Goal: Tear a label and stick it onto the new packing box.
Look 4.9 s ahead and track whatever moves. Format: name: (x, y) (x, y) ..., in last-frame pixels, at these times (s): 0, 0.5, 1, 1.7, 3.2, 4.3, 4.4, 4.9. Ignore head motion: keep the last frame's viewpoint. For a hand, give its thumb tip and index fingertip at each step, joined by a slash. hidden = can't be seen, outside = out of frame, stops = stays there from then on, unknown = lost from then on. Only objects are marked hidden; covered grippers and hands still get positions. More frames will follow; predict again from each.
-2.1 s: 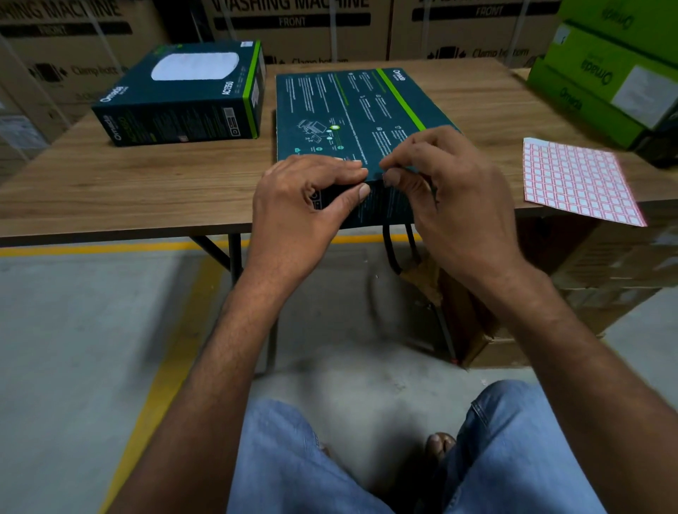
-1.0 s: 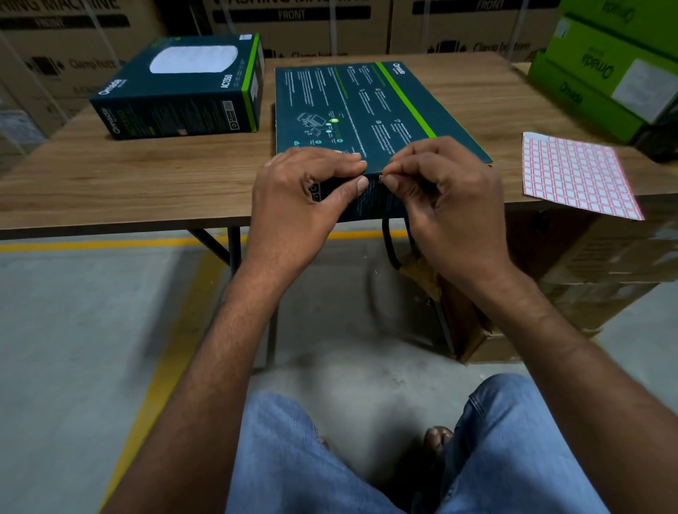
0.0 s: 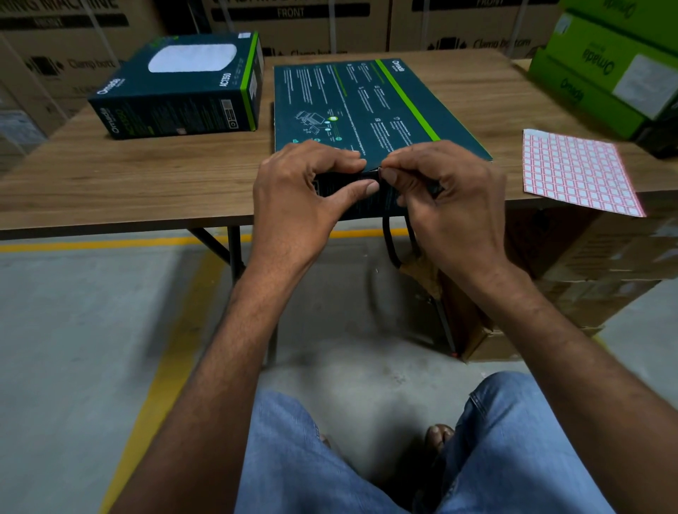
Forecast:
left hand: (374, 179)/(355, 161) (371, 177)/(354, 162) (372, 179)/(355, 162) (367, 180)/(353, 162) (370, 181)/(353, 160) (358, 189)/(348, 161) stops
right hand: (393, 165)/(391, 162) (402, 172)/(393, 158) (390, 165)/(386, 159) (396, 162)/(397, 154) (387, 168)/(385, 160) (390, 157)/(385, 133) (394, 152)/(387, 144) (398, 160)/(394, 167)

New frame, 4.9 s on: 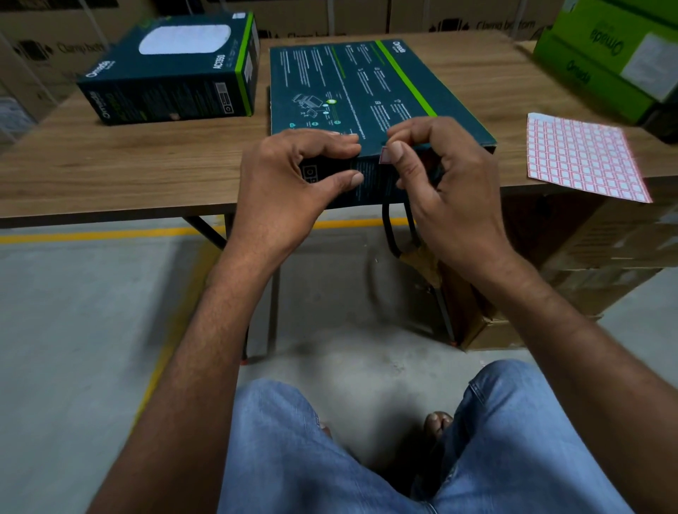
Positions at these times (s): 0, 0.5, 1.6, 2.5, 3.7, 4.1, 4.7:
left hand: (358, 173)/(346, 145) (368, 168)/(349, 144) (377, 164)/(353, 146) (349, 178)/(335, 143) (334, 164)/(320, 135) (334, 163)/(319, 137) (325, 165)/(322, 136)
right hand: (399, 143)/(395, 150) (394, 146)/(390, 150) (390, 136)/(397, 118) (381, 180)/(381, 125) (383, 169)/(388, 126) (384, 148)/(384, 128) (411, 153)/(410, 131)

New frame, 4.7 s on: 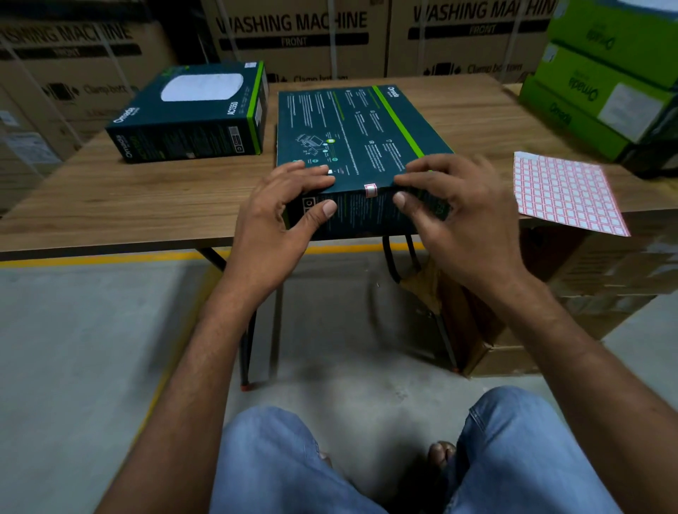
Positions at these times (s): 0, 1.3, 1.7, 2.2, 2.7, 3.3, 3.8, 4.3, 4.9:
teal Omada product box: (358, 148) (372, 157) outside (403, 7) (377, 19) (377, 126) (383, 179) (387, 179) (414, 91)
small red-bordered label: (371, 190) (393, 178) outside outside hidden hidden hidden hidden hidden
left hand: (327, 203)/(325, 178) (319, 236)/(317, 148) outside (303, 42)/outside (296, 59)/outside (320, 79)/(301, 112) (324, 147)/(300, 160) (345, 296)/(350, 203) (333, 110)/outside
right hand: (405, 193)/(403, 173) (449, 215)/(458, 134) (537, 8)/outside outside (462, 36)/outside (444, 129)/(471, 65) (440, 151)/(445, 140) (428, 273)/(412, 204) (491, 105)/outside

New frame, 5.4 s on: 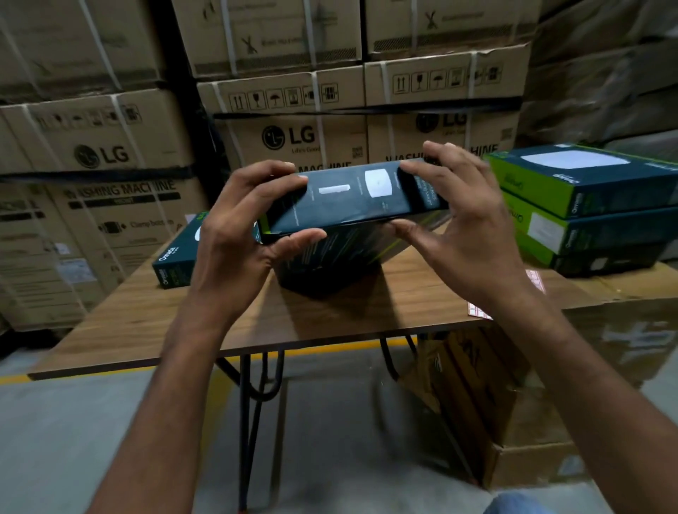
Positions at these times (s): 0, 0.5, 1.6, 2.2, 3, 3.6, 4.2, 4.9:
teal Omada product box: (350, 220) (336, 205) (335, 225) (339, 204) (354, 278) (348, 284) stops
left hand: (310, 229)/(291, 179) (285, 126)/(279, 112) (298, 242)/(292, 238) (299, 191)/(285, 167) (345, 347)/(341, 291) (342, 338)/(345, 305) (335, 325)/(345, 304) (341, 328)/(344, 306)
right hand: (392, 224)/(410, 165) (379, 132)/(388, 98) (379, 237)/(380, 163) (351, 260)/(381, 185) (384, 305)/(381, 324) (375, 324)/(375, 303) (383, 321)/(374, 304) (385, 321)/(375, 304)

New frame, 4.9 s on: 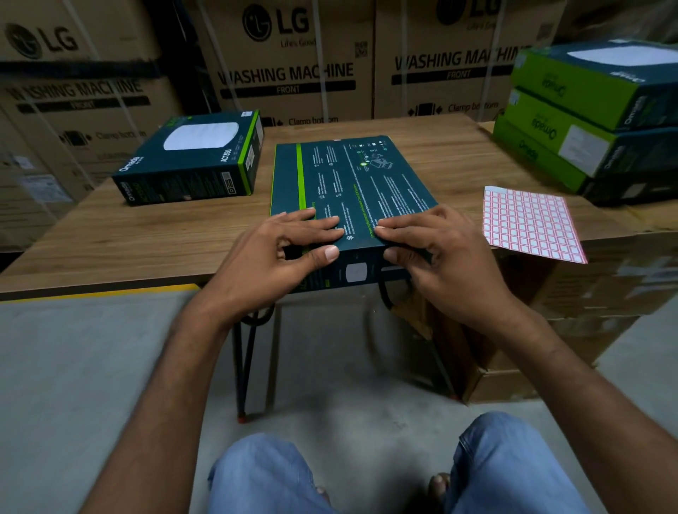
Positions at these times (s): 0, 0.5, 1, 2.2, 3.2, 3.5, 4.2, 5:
sheet of red-bordered labels: (531, 223) (531, 223) (531, 223) (533, 235) (563, 223) (576, 239) (519, 274) (507, 270)
left hand: (337, 253)/(341, 227) (365, 222)/(368, 214) (513, 232)/(512, 225) (519, 219)/(507, 199) (548, 197)/(502, 184) (560, 173)/(549, 172) (508, 203)/(523, 202) (515, 214)/(534, 209)
right hand: (389, 247)/(378, 226) (448, 241)/(439, 228) (574, 242)/(571, 226) (529, 195)/(526, 176) (594, 234)/(634, 183) (607, 247)/(639, 176) (542, 200)/(537, 182) (542, 199)/(534, 184)

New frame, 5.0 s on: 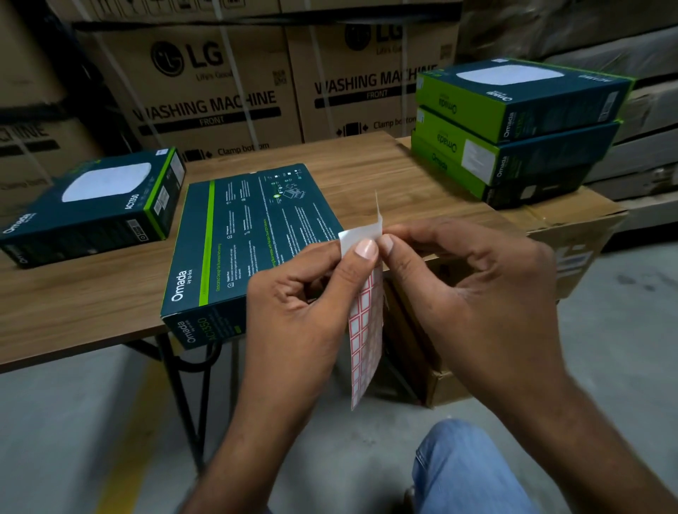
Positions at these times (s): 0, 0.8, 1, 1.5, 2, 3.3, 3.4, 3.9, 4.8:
sheet of red-bordered labels: (366, 313) (365, 307) (374, 314) (372, 331) (375, 333) (354, 306) (357, 306) (366, 313) (376, 323)
left hand: (370, 254)/(387, 248) (371, 261)/(387, 248) (370, 260)/(383, 242) (346, 258)/(362, 251) (337, 275)/(346, 266) (350, 299)/(355, 277) (352, 299)/(358, 278) (357, 294)/(361, 278) (357, 284)/(362, 270)
right hand: (393, 237)/(386, 222) (386, 237)/(392, 242) (389, 234)/(394, 240) (375, 253)/(379, 215) (372, 272)/(370, 231) (372, 274)/(364, 277) (373, 274)/(369, 277) (377, 268)/(373, 270) (377, 262)/(380, 270)

